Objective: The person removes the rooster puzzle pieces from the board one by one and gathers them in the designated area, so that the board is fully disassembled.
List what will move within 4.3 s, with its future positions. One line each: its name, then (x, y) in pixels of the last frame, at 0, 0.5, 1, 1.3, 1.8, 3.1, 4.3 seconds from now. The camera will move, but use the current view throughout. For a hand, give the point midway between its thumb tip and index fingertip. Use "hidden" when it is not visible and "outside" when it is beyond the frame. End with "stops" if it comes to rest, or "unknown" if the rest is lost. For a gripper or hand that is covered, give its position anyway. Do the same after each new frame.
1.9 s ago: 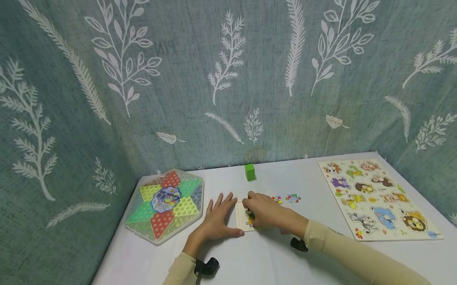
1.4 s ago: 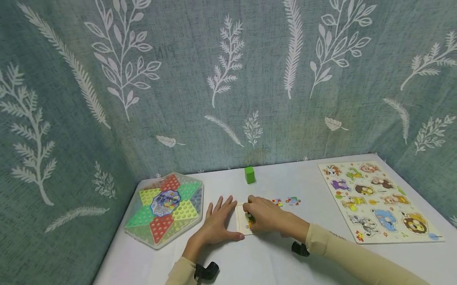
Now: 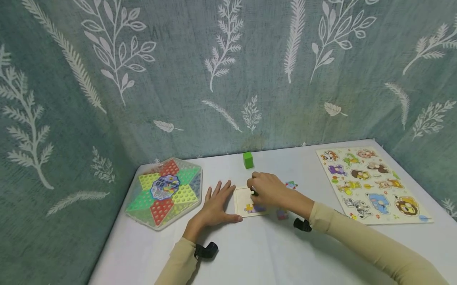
green, red and yellow jigsaw piece: (253, 192) (260, 187) (273, 180) (279, 178) (290, 180) (293, 192) hidden
right hand: (245, 193) (250, 188) (261, 184) (268, 181) (278, 184) (282, 197) (273, 196)

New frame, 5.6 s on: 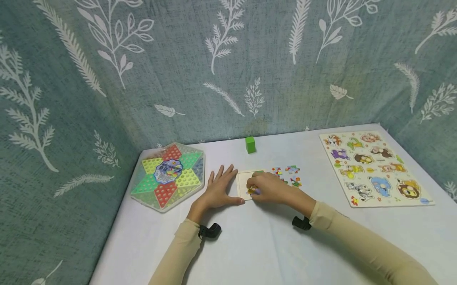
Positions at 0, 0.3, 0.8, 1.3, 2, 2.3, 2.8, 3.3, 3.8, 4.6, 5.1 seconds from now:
purple and yellow jigsaw piece: (253, 191) (252, 191) (253, 191) (252, 192) (251, 190) (252, 190) (251, 189) (252, 190) (258, 190) (271, 191) (280, 191)
right hand: (245, 192) (245, 194) (244, 195) (245, 195) (244, 193) (244, 193) (245, 192) (244, 193) (250, 193) (261, 193) (272, 194)

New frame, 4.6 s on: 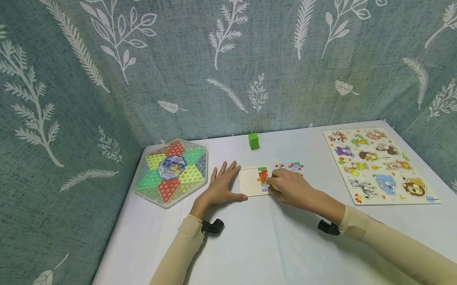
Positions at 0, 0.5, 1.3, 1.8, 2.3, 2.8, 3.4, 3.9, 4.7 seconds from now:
purple and yellow jigsaw piece: (273, 188) (283, 188) (300, 188) (302, 190) (302, 191) (303, 191) hidden hidden hidden
right hand: (264, 190) (275, 191) (291, 189) (293, 193) (294, 195) (294, 193) (286, 188) (271, 182) (255, 177)

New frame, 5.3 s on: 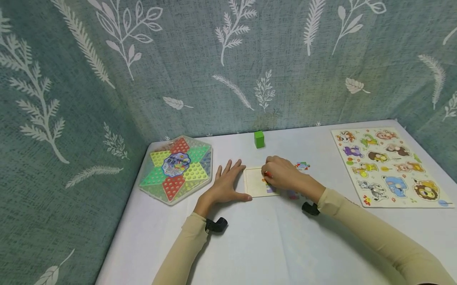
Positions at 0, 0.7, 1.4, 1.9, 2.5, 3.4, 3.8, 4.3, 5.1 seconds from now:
green and orange-red jigsaw piece: (266, 173) (266, 172) (267, 172) (266, 171) (264, 171) (275, 174) (282, 175) (290, 175) (311, 172)
right hand: (258, 178) (258, 176) (258, 176) (258, 171) (256, 172) (265, 175) (270, 175) (277, 175) (298, 174)

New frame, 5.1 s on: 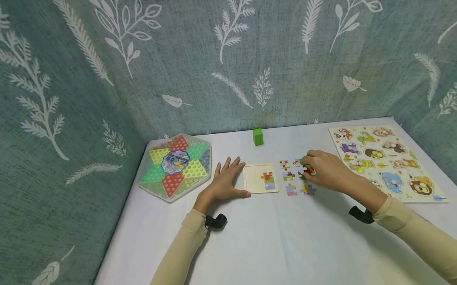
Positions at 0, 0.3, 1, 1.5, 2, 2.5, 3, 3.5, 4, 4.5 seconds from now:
green and orange-red jigsaw piece: (309, 169) (314, 169) (320, 165) (319, 160) (315, 159) stops
right hand: (296, 171) (301, 170) (308, 166) (308, 161) (305, 161) (304, 163) (299, 160) (288, 161) (273, 166) (263, 169)

